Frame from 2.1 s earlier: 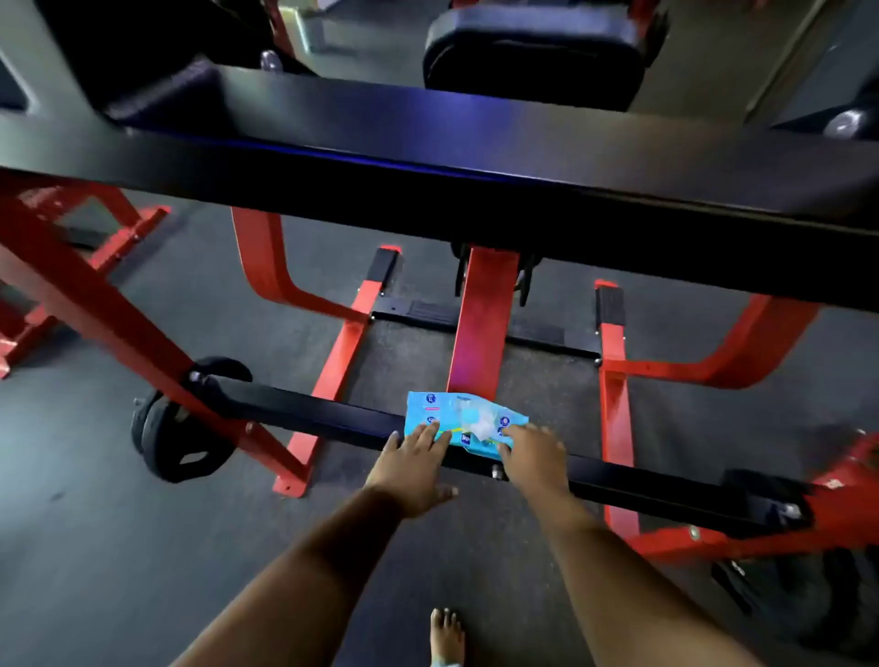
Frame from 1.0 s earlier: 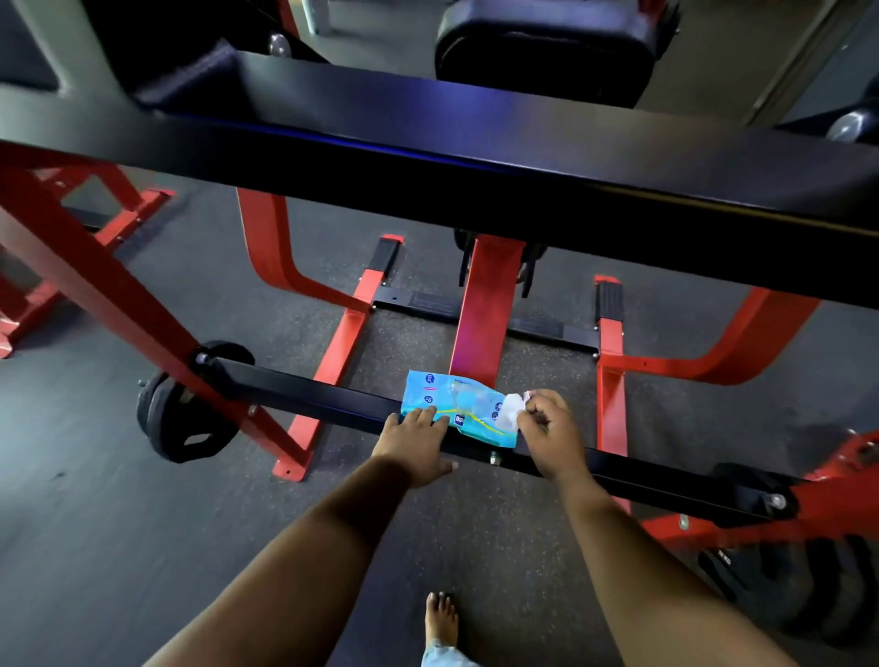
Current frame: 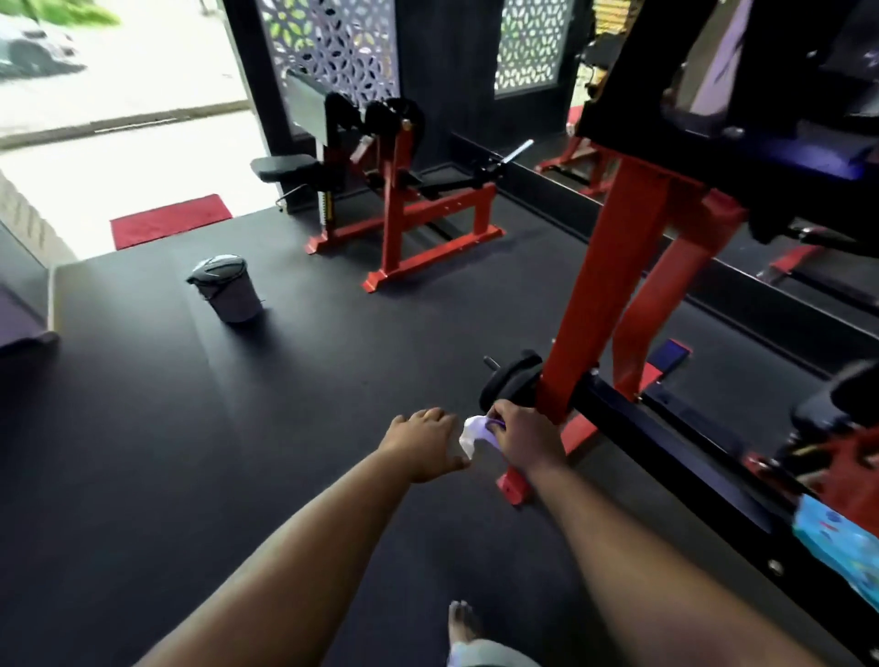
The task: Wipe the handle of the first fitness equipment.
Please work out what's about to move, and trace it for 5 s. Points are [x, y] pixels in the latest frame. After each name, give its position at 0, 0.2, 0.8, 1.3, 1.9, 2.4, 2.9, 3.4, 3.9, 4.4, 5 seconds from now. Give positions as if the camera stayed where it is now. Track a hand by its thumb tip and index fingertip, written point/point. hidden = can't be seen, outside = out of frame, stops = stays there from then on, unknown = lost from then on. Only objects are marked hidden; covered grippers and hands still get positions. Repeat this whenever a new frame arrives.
white wet wipe: [477, 432] [453, 388] [447, 267] [472, 205] [531, 159] [553, 127] [571, 105] [557, 91] [541, 78] [504, 74] [452, 68]
left hand: [469, 457]/[454, 415] [436, 398]/[422, 364] [424, 269]/[419, 252] [451, 202]/[452, 195] [510, 160]/[511, 155] [535, 129]/[533, 128] [557, 109]/[553, 107] [549, 96]/[541, 97] [538, 81]/[529, 82] [503, 79]/[492, 79] [449, 67]/[451, 67]
right hand: [489, 423]/[492, 421] [461, 371]/[464, 373] [455, 251]/[454, 256] [483, 195]/[482, 199] [539, 152]/[537, 156] [561, 120]/[559, 124] [577, 101]/[576, 104] [562, 86]/[562, 88] [543, 72]/[542, 75] [503, 68]/[503, 71] [449, 63]/[449, 63]

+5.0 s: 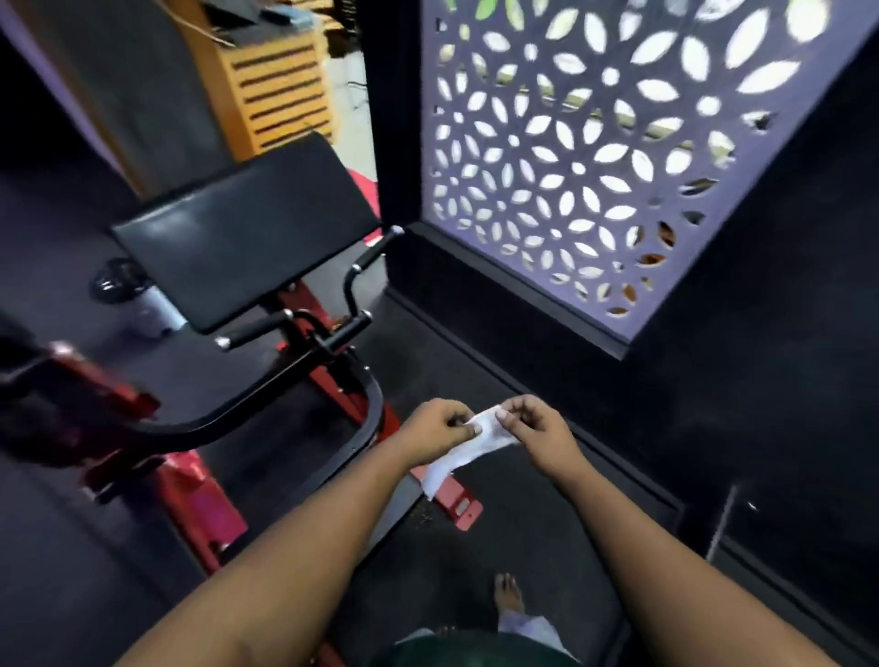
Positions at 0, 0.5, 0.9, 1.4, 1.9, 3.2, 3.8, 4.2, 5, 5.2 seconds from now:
white wet wipe: [468, 444] [427, 383] [384, 366] [347, 382] [312, 315] [317, 330] [316, 370] [315, 309] [364, 272] [364, 241]
left hand: [479, 428]/[470, 437] [411, 363]/[417, 367] [360, 349]/[372, 352] [329, 379]/[323, 370] [272, 310]/[269, 293] [283, 292]/[281, 293] [305, 365]/[304, 356] [278, 313]/[297, 295] [328, 305]/[322, 296] [323, 315]/[318, 301]
right hand: [498, 419]/[497, 420] [441, 370]/[434, 378] [406, 331]/[386, 370] [353, 359]/[345, 359] [359, 300]/[335, 300] [314, 306]/[304, 304] [333, 363]/[327, 357] [338, 295]/[323, 293] [371, 273]/[372, 272] [382, 248]/[372, 237]

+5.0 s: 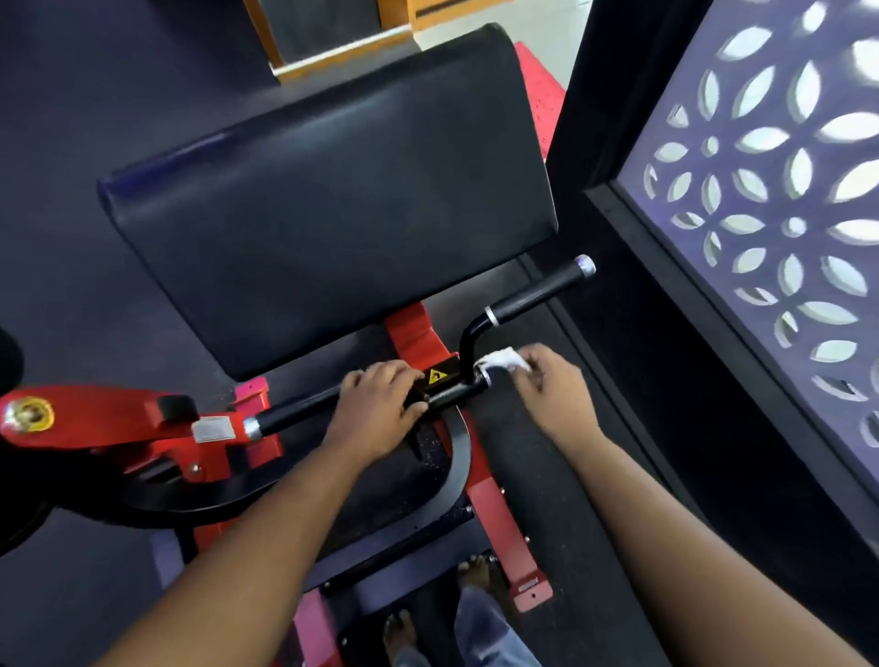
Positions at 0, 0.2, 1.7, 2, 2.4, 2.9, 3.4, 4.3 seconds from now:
white wet wipe: [501, 362] [517, 286] [559, 271] [551, 275] [566, 269] [519, 292] [515, 294] [509, 299]
left hand: [423, 401]/[419, 372] [414, 394]/[413, 359] [404, 376]/[396, 373] stops
right hand: [513, 369]/[515, 370] [548, 312]/[534, 284] [517, 316]/[555, 271] [512, 319]/[545, 274] [531, 303]/[561, 267] [495, 307]/[519, 300] [513, 285]/[535, 292] [484, 350]/[492, 303]

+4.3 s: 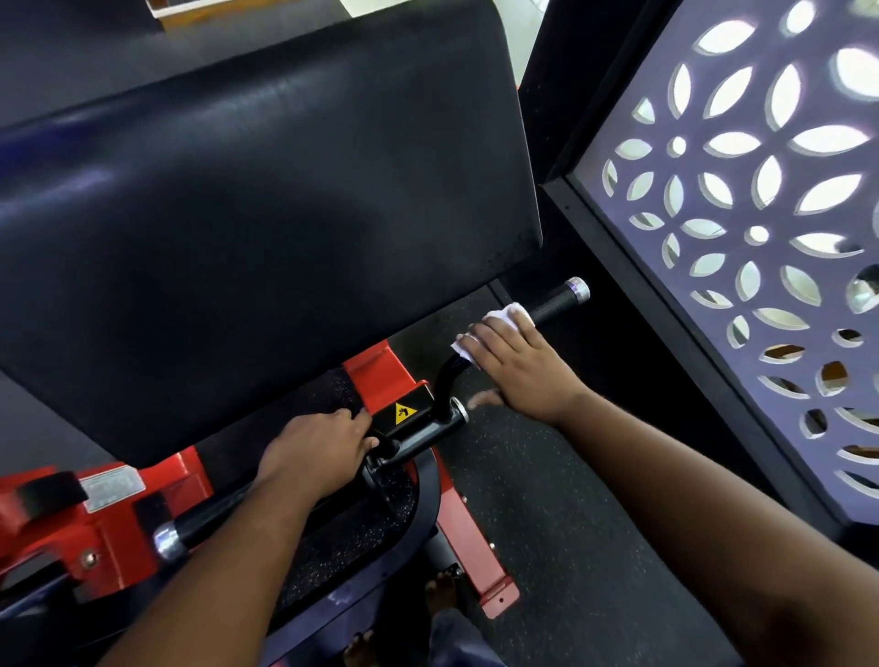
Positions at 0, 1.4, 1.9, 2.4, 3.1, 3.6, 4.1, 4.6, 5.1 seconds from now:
white wet wipe: [492, 330] [500, 326] [520, 312] [490, 371] [553, 300] [501, 331] [515, 327] [290, 451] [226, 505]
left hand: [376, 432]/[362, 419] [374, 432]/[359, 423] [374, 432]/[361, 420] [375, 430]/[363, 418] [374, 429]/[362, 417] [376, 431]/[363, 419] [374, 433]/[355, 421] [189, 534]/[185, 495] [183, 541]/[181, 495]
right hand: [467, 392]/[472, 333] [565, 301]/[508, 310] [554, 293]/[526, 303] [492, 367]/[481, 362] [544, 332]/[541, 295] [477, 365]/[485, 330] [529, 349]/[506, 326] [314, 482]/[275, 452] [216, 553]/[212, 500]

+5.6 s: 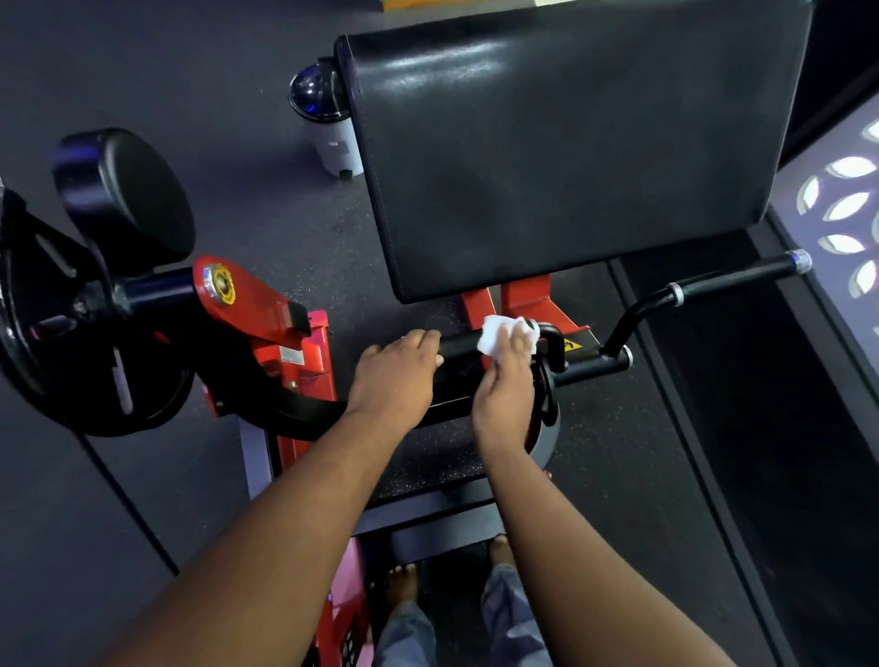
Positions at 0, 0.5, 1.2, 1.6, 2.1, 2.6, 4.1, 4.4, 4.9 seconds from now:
white wet wipe: [507, 336] [498, 353] [477, 328] [528, 335] [511, 329] [493, 331] [494, 350] [477, 340] [526, 348]
right hand: [496, 364]/[501, 327] [529, 328]/[500, 318] [505, 317]/[471, 319] [537, 351]/[526, 342] [511, 364]/[510, 321] [475, 336]/[477, 332] [504, 339]/[501, 329] [521, 324]/[480, 317] [532, 353]/[523, 335]

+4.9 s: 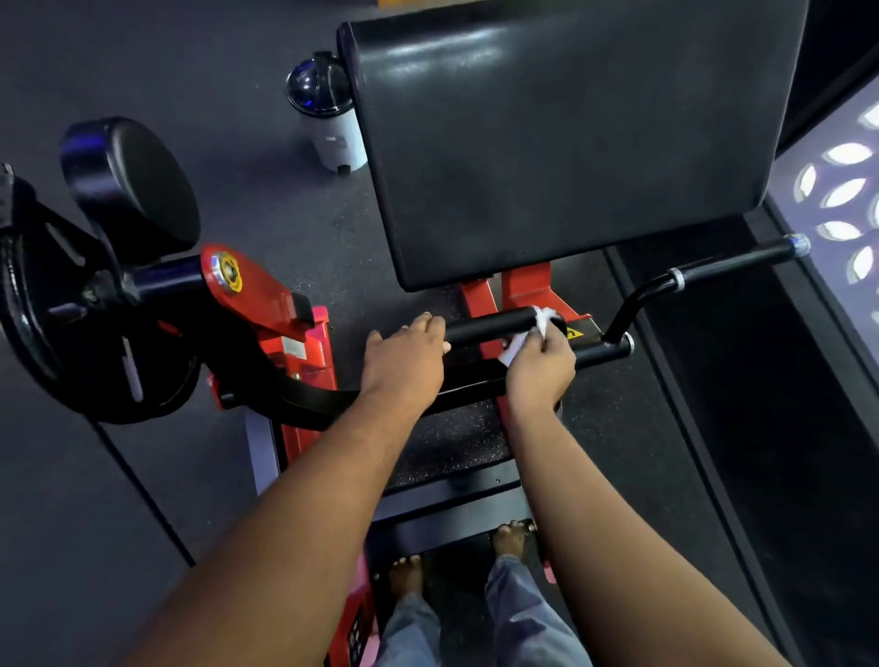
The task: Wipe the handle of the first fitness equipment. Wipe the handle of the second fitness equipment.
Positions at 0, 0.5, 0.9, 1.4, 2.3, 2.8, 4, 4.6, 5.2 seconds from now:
white wet wipe: [530, 334] [508, 313] [426, 461] outside outside outside hidden hidden hidden
left hand: [430, 344]/[433, 318] [426, 351]/[431, 309] [401, 524]/[367, 469] outside outside outside unknown
right hand: [536, 339]/[527, 322] [519, 353]/[498, 308] [451, 471]/[425, 457] outside outside outside unknown

